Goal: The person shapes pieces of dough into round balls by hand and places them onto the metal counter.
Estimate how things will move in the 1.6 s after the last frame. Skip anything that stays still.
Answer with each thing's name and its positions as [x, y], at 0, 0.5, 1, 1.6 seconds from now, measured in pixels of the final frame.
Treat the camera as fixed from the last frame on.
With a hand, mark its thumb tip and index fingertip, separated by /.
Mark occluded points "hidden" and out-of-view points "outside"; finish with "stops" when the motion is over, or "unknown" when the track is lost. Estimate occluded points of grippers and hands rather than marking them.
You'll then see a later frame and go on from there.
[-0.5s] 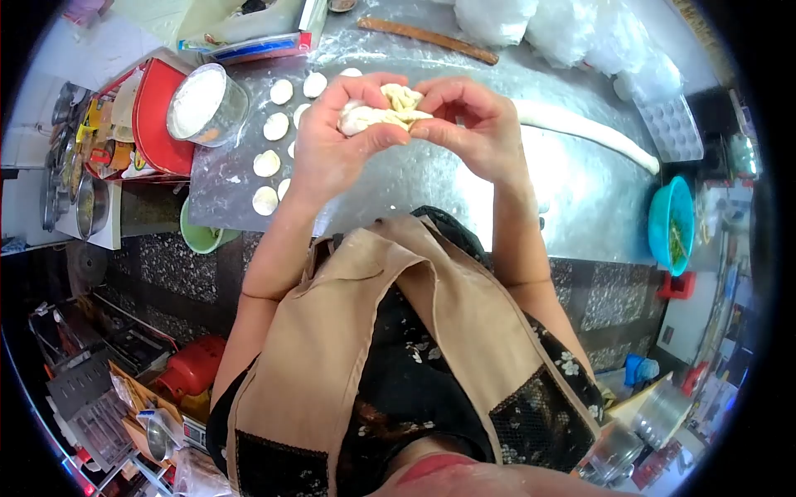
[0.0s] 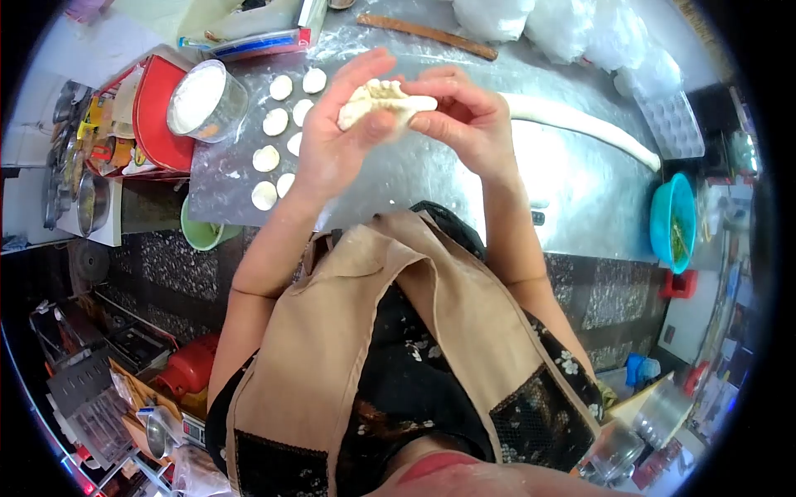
piece of white dough: [383, 106] [375, 100] [389, 91] [416, 93]
left hand: [383, 107]/[378, 61] [404, 96]/[400, 67] [322, 41]/[363, 59] [413, 75]/[433, 41]
right hand: [414, 125]/[409, 89] [423, 85]/[409, 71] [396, 101]/[398, 58] [446, 62]/[408, 47]

